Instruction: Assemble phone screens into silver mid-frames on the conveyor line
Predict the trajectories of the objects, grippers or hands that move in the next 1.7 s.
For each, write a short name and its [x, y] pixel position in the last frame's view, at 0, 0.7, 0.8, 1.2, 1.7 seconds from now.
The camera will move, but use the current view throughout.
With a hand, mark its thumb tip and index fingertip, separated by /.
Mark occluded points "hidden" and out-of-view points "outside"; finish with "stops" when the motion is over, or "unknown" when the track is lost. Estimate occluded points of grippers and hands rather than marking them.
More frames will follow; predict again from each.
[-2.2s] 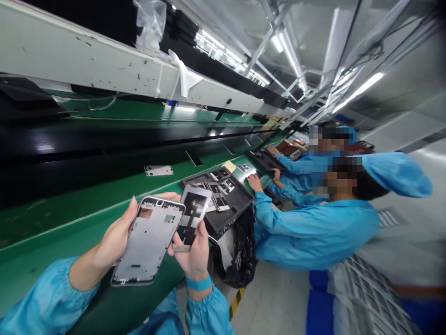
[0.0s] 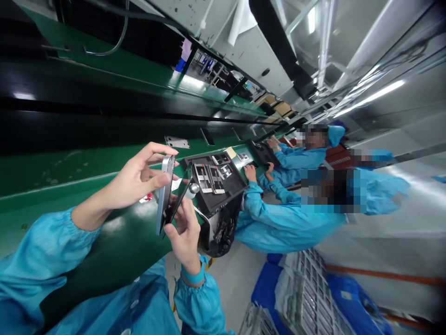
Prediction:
silver phone mid-frame: [164, 194] [158, 178] [155, 184] [162, 225] [172, 223]
black phone screen: [178, 203] [160, 178] [158, 184] [162, 226] [171, 225]
left hand: [176, 175]/[176, 157] [171, 161]/[168, 143] [160, 151]/[167, 145] [182, 180]/[192, 190] [193, 196]/[192, 197]
right hand: [165, 226]/[176, 191] [144, 213]/[154, 179] [147, 212]/[157, 176] [205, 193]/[177, 213] [202, 194]/[179, 205]

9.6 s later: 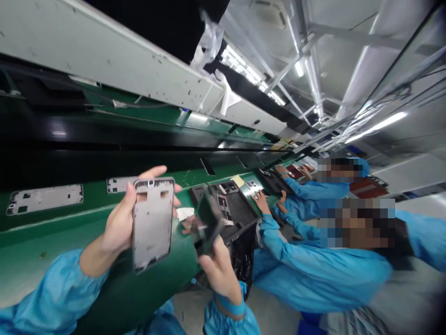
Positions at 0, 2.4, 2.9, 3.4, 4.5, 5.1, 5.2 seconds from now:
silver phone mid-frame: [153, 224] [169, 236] [192, 253] [154, 225] [150, 203] [173, 245] [182, 249]
black phone screen: [208, 221] [169, 236] [192, 255] [154, 225] [150, 203] [173, 245] [182, 249]
right hand: [188, 258]/[187, 214] [200, 209]/[179, 203] [218, 227]/[193, 236] [172, 258]/[153, 258] [159, 252]/[152, 255] [209, 222]/[184, 227] [210, 215]/[191, 234]

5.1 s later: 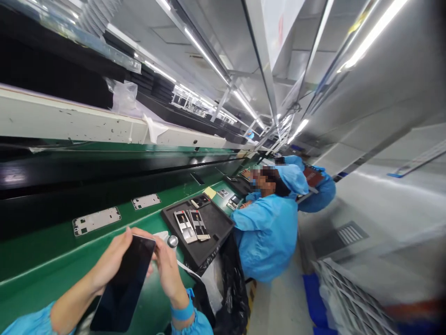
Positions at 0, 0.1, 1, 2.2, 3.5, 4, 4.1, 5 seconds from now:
silver phone mid-frame: [125, 284] [138, 286] [183, 188] stops
black phone screen: [125, 284] [138, 286] [183, 188] stops
silver phone mid-frame: [96, 221] [96, 221] [96, 221] [117, 289] [97, 294] [95, 309] [96, 300] [103, 252]
black phone screen: [199, 224] [199, 224] [205, 222] [141, 227] [130, 226] [188, 241] [191, 244] [129, 273]
left hand: [137, 227]/[150, 239] [153, 230]/[164, 246] unknown
right hand: [162, 247]/[143, 259] [166, 239]/[154, 265] [203, 232]/[213, 228] [155, 234]/[152, 219] [146, 243]/[128, 265] [190, 265]/[165, 245] [178, 281]/[167, 249] [128, 322]/[126, 270]

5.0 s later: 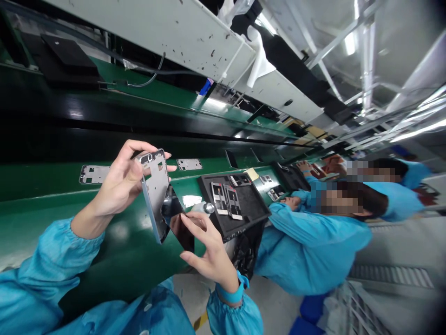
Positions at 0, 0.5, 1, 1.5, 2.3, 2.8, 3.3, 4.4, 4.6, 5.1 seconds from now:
silver phone mid-frame: [157, 194] [172, 206] [178, 216] [186, 253] [166, 193] [185, 168] [216, 156] stops
black phone screen: [178, 219] [173, 202] [175, 215] [180, 251] [166, 193] [187, 168] [216, 156] stops
silver mid-frame with handwriting: [96, 174] [96, 174] [96, 174] [96, 174] [96, 174] [96, 174] [96, 174] [165, 191] [173, 193] [184, 212]
black phone screen: hidden hidden hidden hidden [241, 199] [241, 199] [239, 197] [242, 198] [239, 185] [207, 178]
left hand: [148, 160]/[154, 153] [178, 186]/[171, 176] [175, 168]/[187, 177] [194, 204]/[202, 209] [152, 149]/[147, 147] [142, 133]/[165, 135] [199, 139]/[193, 136] unknown
right hand: [178, 256]/[179, 216] [165, 239]/[175, 197] [188, 218]/[188, 187] [202, 209]/[193, 235] [165, 225]/[163, 243] [195, 212]/[176, 219] [221, 200]/[226, 198] [229, 191]/[233, 197] [243, 185]/[229, 197] [228, 188]/[222, 168]

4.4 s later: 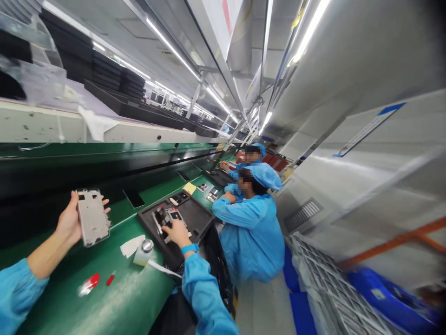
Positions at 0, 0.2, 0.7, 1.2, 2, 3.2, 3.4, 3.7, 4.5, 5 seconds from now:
silver mid-frame with handwriting: [34, 278] [46, 276] [4, 318] [39, 284] outside [9, 332] [12, 334] outside outside outside
black phone screen: [177, 223] [160, 216] [98, 232] [108, 236] [88, 224] [128, 258] [132, 258] stops
right hand: [164, 223]/[170, 226] [159, 215]/[158, 231] [109, 236]/[115, 214] [121, 231]/[123, 237] [111, 244]/[88, 245] [124, 285]/[115, 263] [126, 287]/[117, 262] [126, 288]/[118, 263] [122, 288]/[116, 263] [124, 290]/[119, 265]

